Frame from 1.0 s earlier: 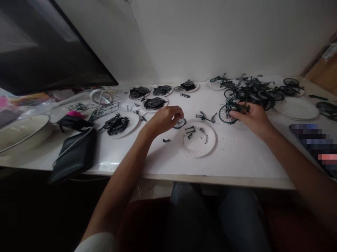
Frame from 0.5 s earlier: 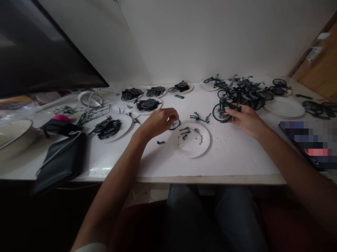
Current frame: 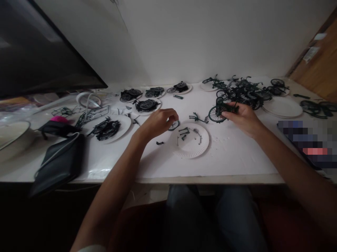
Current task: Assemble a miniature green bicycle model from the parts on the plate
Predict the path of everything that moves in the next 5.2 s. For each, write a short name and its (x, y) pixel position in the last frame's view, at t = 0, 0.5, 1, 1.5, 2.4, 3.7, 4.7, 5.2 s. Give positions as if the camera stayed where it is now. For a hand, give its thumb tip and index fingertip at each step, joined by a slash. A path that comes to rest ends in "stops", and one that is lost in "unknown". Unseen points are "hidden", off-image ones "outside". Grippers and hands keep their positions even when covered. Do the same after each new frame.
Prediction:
partly assembled miniature green bicycle: (222, 111) (220, 112) (219, 127) (222, 131) (216, 123) (212, 120) (211, 128) (210, 126)
left hand: (172, 118)/(178, 121) (190, 121)/(196, 120) (210, 138)/(209, 134) (208, 138)/(211, 140) (191, 120)/(191, 123) (193, 124)/(191, 113) (201, 132)/(197, 130) (199, 129)/(195, 128)
right hand: (222, 113)/(222, 105) (222, 116)/(224, 107) (219, 130)/(218, 126) (223, 130)/(222, 128) (218, 127)/(218, 122) (212, 126)/(210, 118) (214, 126)/(210, 108) (217, 127)/(212, 108)

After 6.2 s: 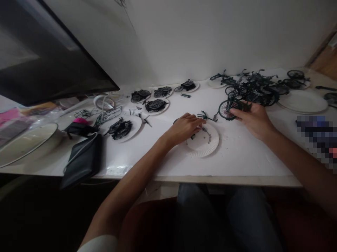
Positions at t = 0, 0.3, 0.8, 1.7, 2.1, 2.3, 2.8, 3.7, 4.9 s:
partly assembled miniature green bicycle: (232, 108) (230, 109) (229, 112) (227, 115) (225, 116) (224, 117) (223, 120) (224, 121) (221, 126)
left hand: (201, 127)/(205, 124) (202, 126)/(206, 124) (200, 124)/(206, 125) (206, 125)/(208, 125) (208, 124)/(209, 126) (210, 127)/(213, 128) (212, 129)/(218, 132) (214, 132)/(220, 134) (214, 134)/(218, 134)
right hand: (229, 110)/(233, 105) (229, 111)/(231, 106) (227, 114)/(227, 112) (225, 116)/(224, 115) (223, 116)/(221, 116) (223, 117)/(221, 117) (220, 120)/(218, 120) (220, 121)/(218, 121) (217, 128)/(216, 130)

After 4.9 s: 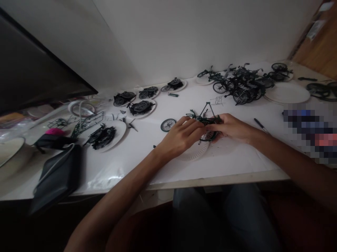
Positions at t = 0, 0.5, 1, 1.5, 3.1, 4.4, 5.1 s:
partly assembled miniature green bicycle: (209, 125) (210, 123) (209, 126) (207, 129) (217, 111) (223, 105) (220, 108)
left hand: (202, 134)/(206, 133) (207, 143)/(204, 140) (203, 138)/(208, 139) (205, 135)/(205, 132) unknown
right hand: (204, 128)/(205, 129) (205, 126)/(206, 128) (205, 130)/(204, 132) (205, 133)/(203, 133) (215, 118)/(217, 111) (218, 109)/(223, 104) (218, 106)/(220, 106)

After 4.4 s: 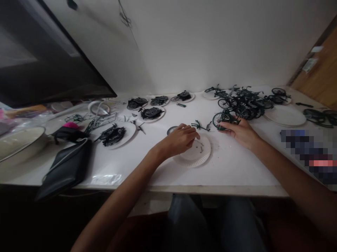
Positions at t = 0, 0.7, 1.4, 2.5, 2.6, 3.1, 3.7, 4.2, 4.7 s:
partly assembled miniature green bicycle: (225, 120) (222, 122) (223, 126) (221, 128) (220, 128) (219, 128) (219, 129) (217, 127) (218, 127)
left hand: (193, 139)/(198, 140) (194, 134)/(198, 134) (220, 132)/(220, 134) (214, 130)/(220, 131) (213, 129)/(219, 130) (210, 128)/(215, 129) (211, 129)/(216, 129) (194, 139)/(197, 140) (198, 147)/(197, 150)
right hand: (220, 123)/(225, 119) (221, 120)/(223, 120) (219, 122)/(219, 125) (217, 125)/(215, 125) (217, 126)/(215, 126) (215, 133)/(213, 126) (216, 134)/(212, 126) (216, 132)/(216, 128) (216, 130)/(217, 129)

